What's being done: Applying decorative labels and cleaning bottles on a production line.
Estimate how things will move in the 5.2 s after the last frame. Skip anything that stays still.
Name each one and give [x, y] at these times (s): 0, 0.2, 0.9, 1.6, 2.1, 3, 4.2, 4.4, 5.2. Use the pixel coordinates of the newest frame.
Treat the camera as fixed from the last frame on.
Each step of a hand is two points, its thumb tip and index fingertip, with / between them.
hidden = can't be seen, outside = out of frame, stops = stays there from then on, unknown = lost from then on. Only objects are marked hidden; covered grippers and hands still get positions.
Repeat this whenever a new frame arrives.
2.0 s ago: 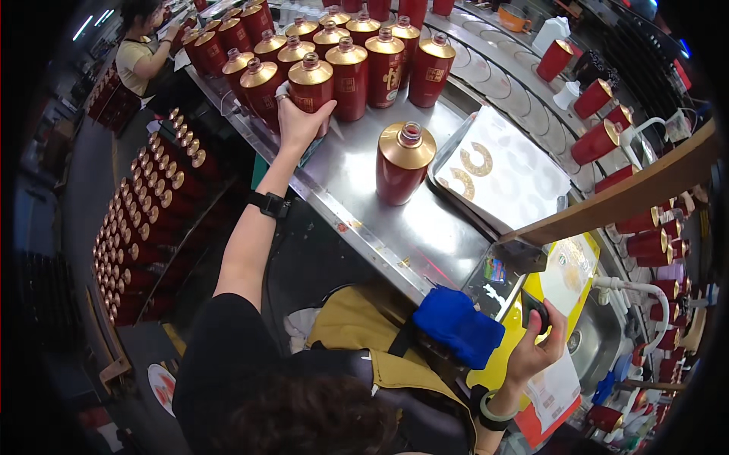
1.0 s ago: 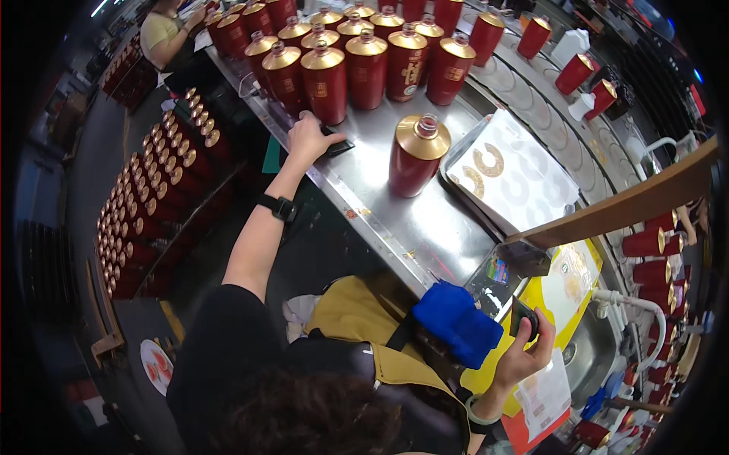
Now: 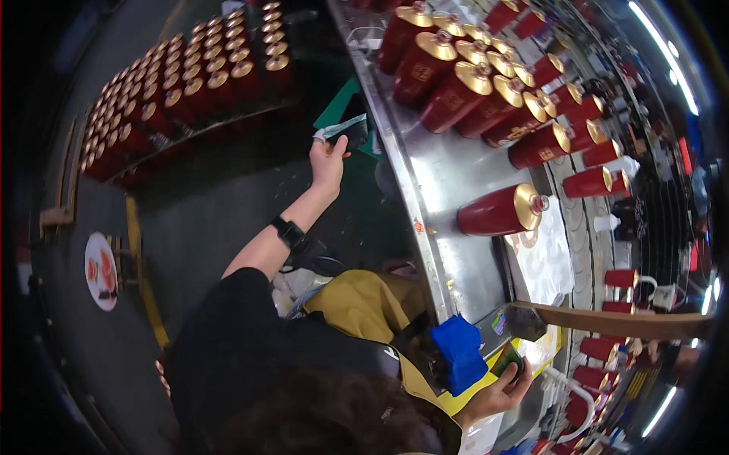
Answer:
red bottle with gold shoulder: [500, 213] [500, 213] [502, 211] [478, 187] [476, 291] [474, 300] [512, 269] [517, 269] [507, 302]
black phone with pale wrapper: [345, 132] [452, 203] hidden hidden hidden hidden hidden hidden hidden
small dark scraper: [508, 363] [533, 350] hidden hidden hidden hidden [524, 391] [524, 388] [548, 368]
gold C-shaped label: [530, 238] [530, 238] [530, 238] [530, 238] [530, 238] hidden [544, 374] [550, 366] [570, 345]
left hand: [345, 136]/[337, 130] [449, 209]/[455, 195] [518, 232]/[546, 197] [499, 219]/[499, 179] [482, 323]/[501, 290] [476, 329]/[496, 285] [536, 237]/[533, 252] [542, 257]/[538, 254] [495, 329]/[524, 281]
right hand: [516, 365]/[524, 357] [521, 356]/[537, 341] unknown

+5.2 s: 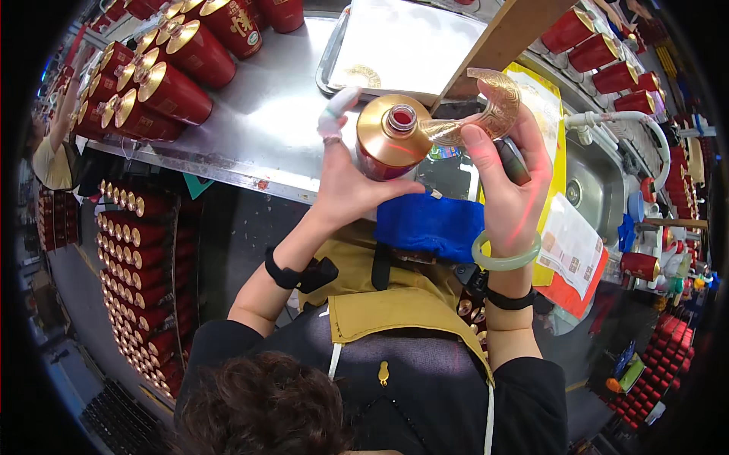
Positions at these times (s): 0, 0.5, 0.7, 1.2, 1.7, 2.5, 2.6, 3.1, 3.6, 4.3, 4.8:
red bottle with gold shoulder: [392, 139] [394, 139] [394, 139] [394, 139] [368, 44] outside outside [635, 116] stops
red bottle with gold shoulder: outside outside outside outside outside outside outside [579, 41] hidden [386, 169] [341, 143]
red bottle with gold shoulder: hidden hidden hidden hidden outside outside outside outside outside [269, 73] [265, 73]
small dark scraper: [511, 163] [459, 186] [456, 175] [454, 166] [580, 190] hidden hidden hidden hidden hidden hidden
gold C-shaped label: [484, 114] [401, 146] [400, 138] [398, 134] [586, 135] hidden hidden hidden hidden hidden hidden
left hand: [411, 177]/[371, 104] [361, 156]/[319, 91] [368, 157]/[326, 94] [378, 152]/[331, 80] [364, 59]/[354, 40] outside outside outside outside [307, 74]/[283, 41] [280, 63]/[234, 40]
right hand: [469, 132]/[484, 92] [415, 165]/[432, 128] [419, 151]/[439, 124] [418, 146]/[438, 115] [577, 151]/[577, 143] [610, 61]/[617, 59] [612, 63]/[618, 61] [634, 110]/[634, 99] [637, 192]/[634, 196] [409, 155]/[387, 136] [358, 160]/[337, 124]

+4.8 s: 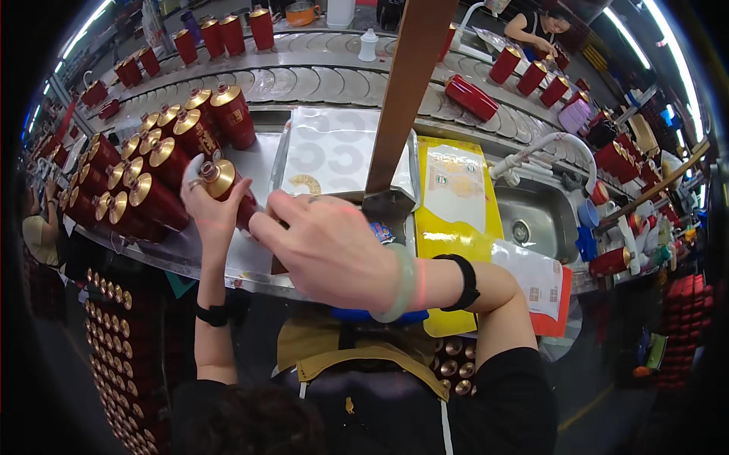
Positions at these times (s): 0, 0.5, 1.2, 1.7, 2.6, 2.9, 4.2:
red bottle with gold shoulder: [285, 245] [289, 229] [319, 202] [306, 219] [311, 238] stops
small dark scraper: hidden hidden [521, 200] [436, 247] [398, 248] [395, 240] [366, 238]
gold C-shaped label: hidden [520, 216] [505, 191] [417, 223] [375, 216] [366, 216] [322, 234]
left hand: [239, 182]/[204, 163] [321, 254]/[271, 205] [280, 172]/[322, 172] [320, 214]/[305, 188] [331, 245]/[282, 215] [283, 251]/[263, 219] [298, 241]/[270, 211]
right hand: [297, 254]/[278, 232] [517, 204]/[523, 202] [508, 185]/[503, 188] [425, 211]/[413, 204] [380, 216]/[376, 196] [360, 225]/[362, 197] [336, 235]/[348, 197]

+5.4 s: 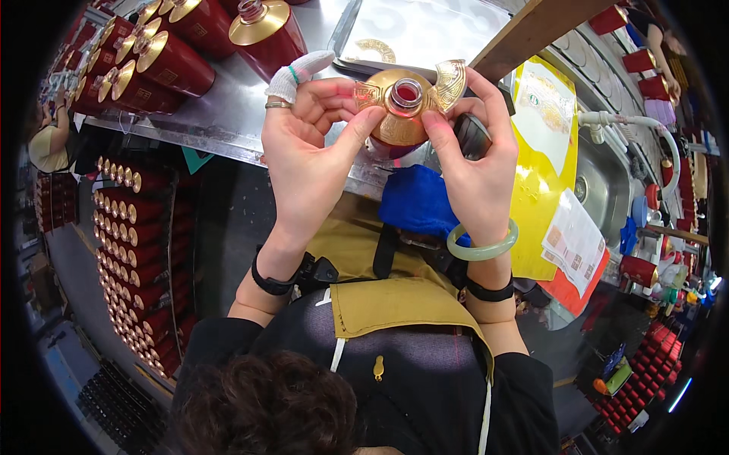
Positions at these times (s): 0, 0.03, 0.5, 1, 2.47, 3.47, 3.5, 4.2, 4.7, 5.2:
red bottle with gold shoulder: [399, 115] [399, 115] [399, 115] [399, 115] [396, 114] [409, 108] [410, 109] [410, 110] [410, 106] [409, 102]
small dark scraper: [472, 135] [472, 135] [472, 136] [462, 135] [457, 131] [483, 146] [483, 145] [484, 135] stops
gold C-shaped label: [408, 114] [408, 113] [408, 114] [411, 111] [404, 117] [420, 106] [420, 107] [420, 107] [417, 101] [417, 99]
left hand: [376, 111]/[344, 76] [377, 111]/[341, 72] [372, 115]/[341, 67] [380, 115]/[343, 73] [379, 111]/[366, 72] [434, 141]/[427, 117] [434, 140]/[428, 119] [441, 155]/[401, 82] [437, 146]/[401, 74] [434, 140]/[421, 97]
right hand: [430, 117]/[459, 73] [430, 117]/[459, 74] [432, 119]/[460, 72] [415, 121]/[453, 71] [402, 128]/[442, 65] [446, 119]/[474, 75] [447, 119]/[474, 74] [443, 116]/[475, 67] [440, 114]/[466, 69] [447, 112]/[475, 74]

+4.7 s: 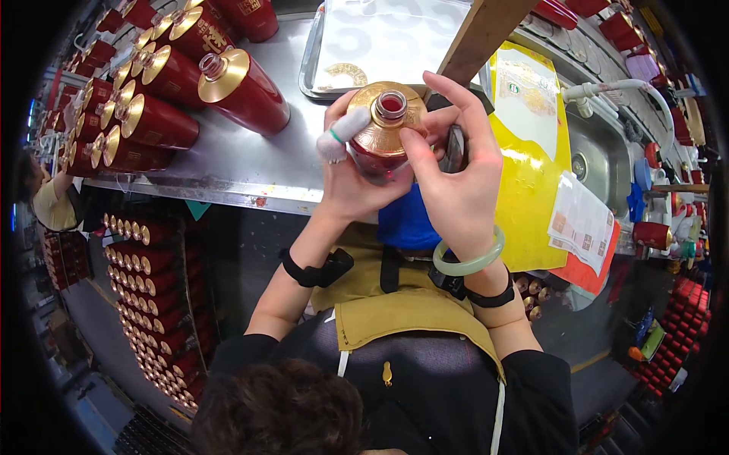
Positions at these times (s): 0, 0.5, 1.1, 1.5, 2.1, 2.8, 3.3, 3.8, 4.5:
small dark scraper: [453, 148] [459, 146] [475, 138] [431, 149] [438, 143] [451, 152] [452, 152] [452, 153] [485, 125]
left hand: [420, 162]/[368, 100] [417, 155]/[393, 118] [416, 155]/[356, 104] [416, 158]/[348, 110] [413, 158]/[346, 110] [372, 136]/[364, 92] [389, 141]/[369, 99] [397, 147]/[359, 101] [423, 149]/[396, 125]
right hand: [412, 135]/[429, 83] [418, 130]/[439, 85] [438, 125]/[457, 84] [370, 155]/[407, 92] [377, 152]/[403, 102] [410, 134]/[413, 102] [405, 137]/[415, 101] [413, 131]/[413, 98] [471, 131]/[478, 90]

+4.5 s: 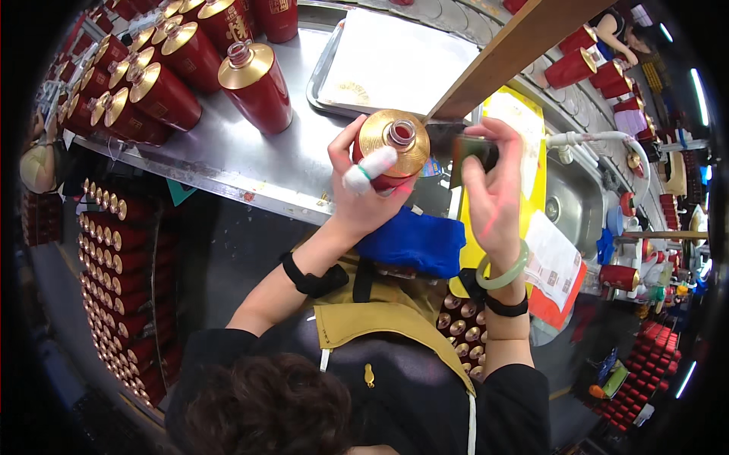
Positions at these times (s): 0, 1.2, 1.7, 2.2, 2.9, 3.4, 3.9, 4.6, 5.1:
red bottle with gold shoulder: [390, 149] [395, 146] [395, 161] [397, 155] [391, 171] [387, 180] [388, 181] [388, 174] [387, 175]
small dark scraper: [473, 157] hidden hidden hidden hidden hidden [418, 191] [412, 197] [408, 239]
gold C-shaped label: [393, 144] [401, 142] [401, 154] [403, 148] [395, 166] [394, 173] stops
left hand: [413, 171]/[395, 145] [417, 173]/[374, 117] [414, 201]/[394, 131] [414, 187]/[386, 135] [408, 208]/[391, 137] [408, 219]/[392, 145] [408, 214]/[391, 146] [407, 202]/[383, 139] [400, 205]/[384, 141]
right hand: [460, 160]/[472, 126] [412, 202]/[396, 197] [416, 206]/[398, 201] [408, 215]/[388, 210] [405, 222]/[385, 218] [412, 226]/[393, 219] [413, 228]/[395, 215] [422, 237]/[408, 229] [435, 227]/[423, 222]

